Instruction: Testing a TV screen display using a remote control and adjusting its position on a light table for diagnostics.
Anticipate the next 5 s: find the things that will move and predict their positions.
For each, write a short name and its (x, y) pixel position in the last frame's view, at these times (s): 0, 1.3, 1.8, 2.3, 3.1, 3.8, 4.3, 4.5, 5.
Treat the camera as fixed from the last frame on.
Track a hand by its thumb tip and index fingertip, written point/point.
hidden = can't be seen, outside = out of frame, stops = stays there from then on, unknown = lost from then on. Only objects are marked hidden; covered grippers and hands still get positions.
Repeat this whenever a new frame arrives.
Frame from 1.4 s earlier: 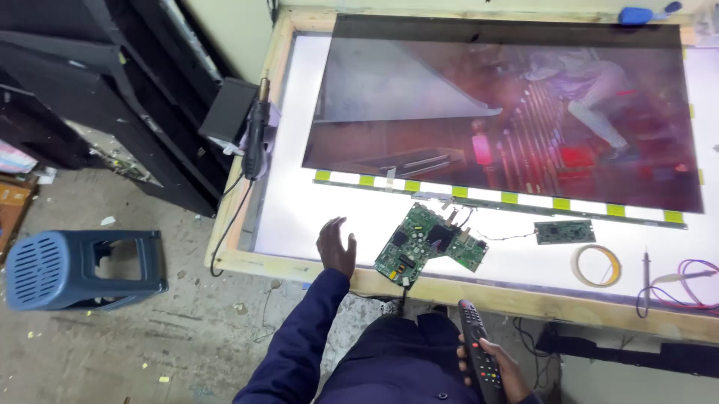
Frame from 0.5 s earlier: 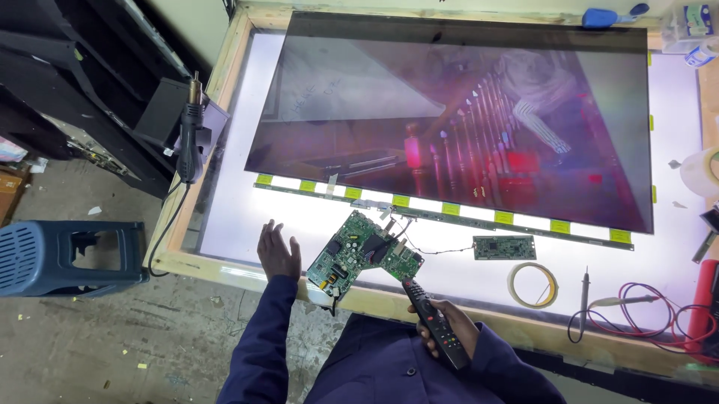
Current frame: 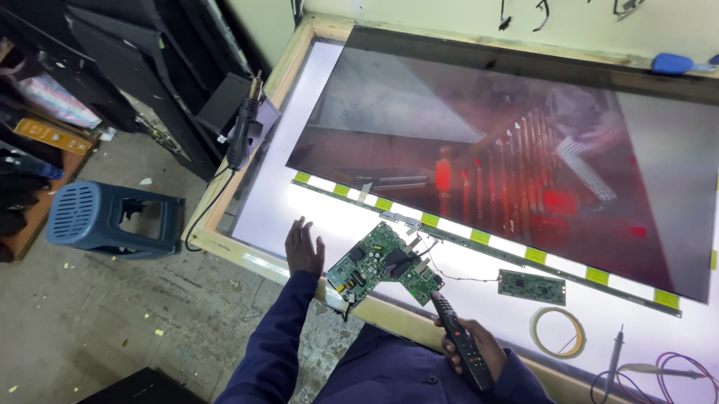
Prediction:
black remote control: (462, 341) hidden hidden hidden (448, 347) stops
left hand: (318, 237)/(312, 223) (305, 249)/(295, 234) (301, 241)/(289, 227) (312, 244)/(300, 229) (317, 247)/(310, 232) stops

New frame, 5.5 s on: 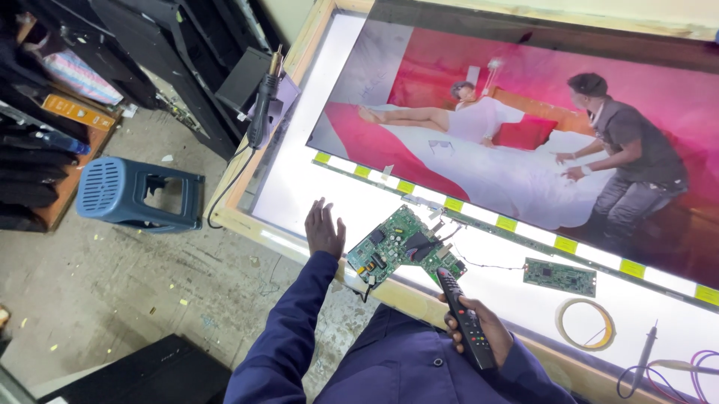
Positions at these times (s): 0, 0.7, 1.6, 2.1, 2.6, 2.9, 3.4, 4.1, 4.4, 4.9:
black remote control: (466, 320) (476, 322) (466, 315) (468, 316) (468, 317) (469, 316) (468, 315) (468, 316) (469, 315) (468, 304)
left hand: (338, 219)/(333, 205) (355, 201)/(360, 176) (367, 192)/(366, 167) (367, 192)/(366, 168) (367, 192)/(365, 168) (367, 193)/(366, 170) (364, 191)/(366, 171) (363, 191)/(366, 170) (364, 190)/(364, 169) (362, 191)/(357, 169)

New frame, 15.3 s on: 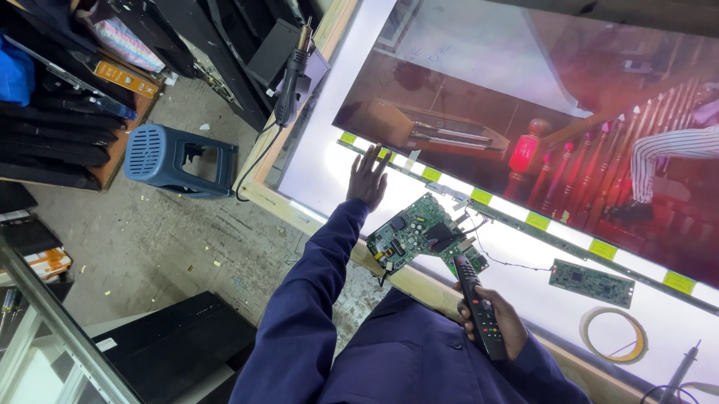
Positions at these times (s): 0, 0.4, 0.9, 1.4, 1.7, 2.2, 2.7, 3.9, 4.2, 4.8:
black remote control: (481, 307) (479, 307) (480, 307) (483, 306) (497, 319) (522, 325) (563, 344) (569, 347) stops
right hand: (477, 289)/(453, 288) (477, 289)/(452, 286) (477, 281)/(462, 307) (481, 281)/(466, 304) (498, 296)/(479, 312) (511, 341)/(525, 319) (548, 356)/(552, 348) (552, 354)/(554, 351) stops

